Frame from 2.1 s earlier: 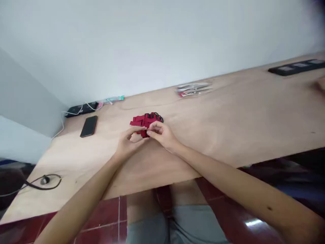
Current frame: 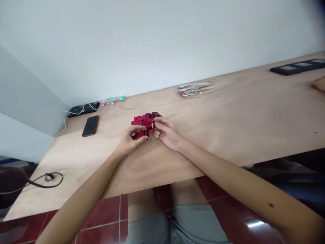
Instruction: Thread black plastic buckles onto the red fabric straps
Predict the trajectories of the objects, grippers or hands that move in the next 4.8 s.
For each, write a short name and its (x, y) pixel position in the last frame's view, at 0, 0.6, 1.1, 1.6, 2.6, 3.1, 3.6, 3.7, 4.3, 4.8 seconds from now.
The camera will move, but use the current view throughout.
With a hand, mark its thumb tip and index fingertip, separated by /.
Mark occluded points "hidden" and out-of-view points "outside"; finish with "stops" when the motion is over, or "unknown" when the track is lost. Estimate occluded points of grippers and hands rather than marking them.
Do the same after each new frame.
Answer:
red fabric strap with buckles: (143, 134) (145, 135) (144, 138) (142, 137) (147, 134) (147, 131) (146, 128) (144, 128) (147, 125) (147, 125)
left hand: (148, 137)/(145, 128) (147, 138)/(145, 130) (149, 142)/(147, 133) (148, 141)/(146, 131) (142, 132)/(141, 137) (140, 130)/(136, 135) (141, 120)/(140, 120) (137, 117)/(138, 120) (112, 110)/(118, 108) (114, 109)/(120, 109)
right hand: (155, 124)/(155, 121) (148, 132)/(147, 125) (146, 137)/(144, 129) (147, 135)/(145, 127) (148, 138)/(147, 132) (149, 135)/(149, 128) (150, 124)/(149, 120) (150, 124)/(149, 119) (172, 99)/(167, 103) (170, 100)/(166, 101)

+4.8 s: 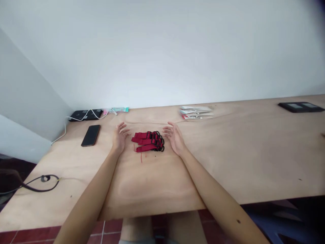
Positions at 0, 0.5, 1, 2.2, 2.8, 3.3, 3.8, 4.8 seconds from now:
red fabric strap: hidden hidden hidden hidden hidden (147, 141) (147, 141) (147, 177)
left hand: (118, 124)/(123, 123) (125, 127)/(124, 139) (124, 125)/(120, 138) (129, 128)/(125, 139) (129, 127)/(125, 139) (147, 143)/(147, 140) (146, 144)/(145, 140) (149, 175)/(149, 172)
right hand: (172, 126)/(168, 123) (167, 129)/(167, 127) (166, 128)/(165, 131) (161, 137)/(160, 140) (156, 147)/(154, 148) (159, 143)/(157, 139) (161, 141)/(158, 137) (150, 182)/(151, 174)

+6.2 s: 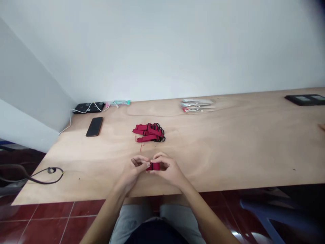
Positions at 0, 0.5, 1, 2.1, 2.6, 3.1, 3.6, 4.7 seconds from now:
red fabric strap: (154, 166) (153, 162) (152, 163) (155, 160) (158, 159) (157, 162) (147, 160) (150, 160)
black plastic slider buckle: (152, 166) (151, 162) (151, 164) (146, 161) (148, 157) (151, 162) (156, 160) (160, 159)
black plastic loop buckle: hidden hidden hidden (144, 161) (144, 158) (144, 162) (136, 161) (139, 162)
left hand: (151, 163)/(148, 161) (148, 160)/(147, 158) (153, 170)/(152, 159) (147, 164)/(146, 157) (149, 162)/(147, 154) (149, 165)/(148, 158) (142, 163)/(141, 156) (144, 165)/(143, 158)
right hand: (150, 172)/(150, 164) (150, 168)/(150, 158) (152, 167)/(152, 161) (159, 161)/(160, 160) (159, 158)/(159, 154) (150, 167)/(152, 154) (155, 162)/(154, 156) (157, 163)/(158, 155)

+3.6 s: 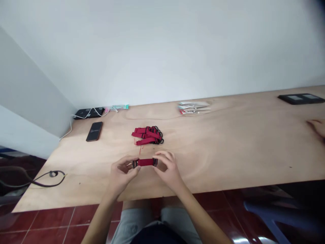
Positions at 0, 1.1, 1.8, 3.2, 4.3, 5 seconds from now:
red fabric strap: (146, 162) (149, 162) (144, 159) (181, 171) (125, 158) (120, 149)
black plastic slider buckle: (155, 162) (158, 161) (166, 157) (157, 160) stops
black plastic loop buckle: (135, 163) (138, 164) (132, 163) (145, 158) (143, 152) (144, 158)
left hand: (141, 166)/(140, 158) (143, 167)/(141, 161) (137, 164)/(135, 159) (149, 160)/(146, 155) (126, 153)/(126, 153) (123, 152)/(125, 151)
right hand: (154, 164)/(152, 158) (155, 165)/(156, 157) (158, 159)/(159, 153) (184, 174)/(188, 182) (149, 163)/(144, 150) (147, 163)/(145, 160)

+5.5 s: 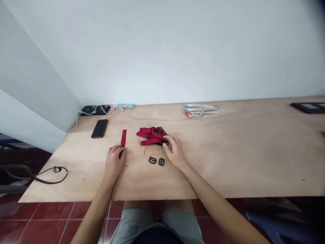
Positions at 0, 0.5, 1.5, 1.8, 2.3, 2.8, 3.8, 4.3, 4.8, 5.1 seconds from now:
red fabric strap: (158, 136) (159, 139) (154, 176) (153, 177) (161, 179) (160, 174) (161, 178) (165, 173) (157, 170) (153, 169)
black plastic slider buckle: hidden hidden (161, 177) (159, 177) (159, 179) (159, 173) (157, 178) (154, 175) (163, 168) (164, 165)
black plastic loop buckle: hidden hidden hidden hidden hidden hidden hidden (151, 175) (143, 174) (138, 174)
left hand: (125, 150)/(127, 149) (124, 150)/(126, 148) (158, 176)/(156, 174) (159, 177)/(156, 173) (157, 175)/(154, 169) (157, 173)/(154, 169) (161, 182)/(160, 173) (159, 180)/(159, 169) (150, 175)/(152, 171) (145, 174)/(144, 171)
right hand: (164, 144)/(162, 139) (165, 143)/(167, 139) (162, 181)/(160, 166) (158, 183)/(159, 166) (159, 184)/(158, 174) (158, 179)/(158, 168) (162, 180)/(164, 179) (166, 181)/(165, 173) (161, 172)/(161, 164) (164, 167)/(164, 159)

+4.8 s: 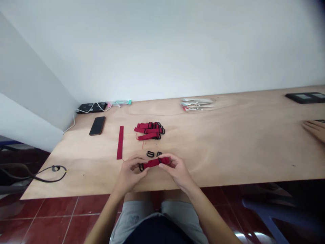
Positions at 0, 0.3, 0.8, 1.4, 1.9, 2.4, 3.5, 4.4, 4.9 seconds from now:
red fabric strap: (154, 163) (151, 162) (145, 155) (153, 158) (168, 171) (181, 153) (121, 141) (121, 137) (121, 137)
black plastic slider buckle: (160, 161) (162, 157) (163, 155) (166, 156) (170, 157) (170, 157) (164, 157) (161, 155) (161, 155)
black plastic loop buckle: (141, 167) (136, 167) hidden hidden (152, 168) (151, 160) stops
left hand: (148, 167)/(150, 164) (144, 167)/(143, 164) (137, 159)/(134, 155) (143, 157)/(142, 154) (157, 168)/(163, 162) (156, 160)/(157, 157) (121, 137)/(121, 132) (148, 139)/(150, 136) (150, 137)/(149, 136)
right hand: (158, 164)/(159, 157) (161, 159)/(161, 153) (159, 149)/(155, 148) (157, 163)/(155, 159) (167, 172)/(176, 179) (186, 157)/(182, 162) (168, 157)/(162, 155) (159, 138)/(157, 133) (156, 141)/(155, 135)

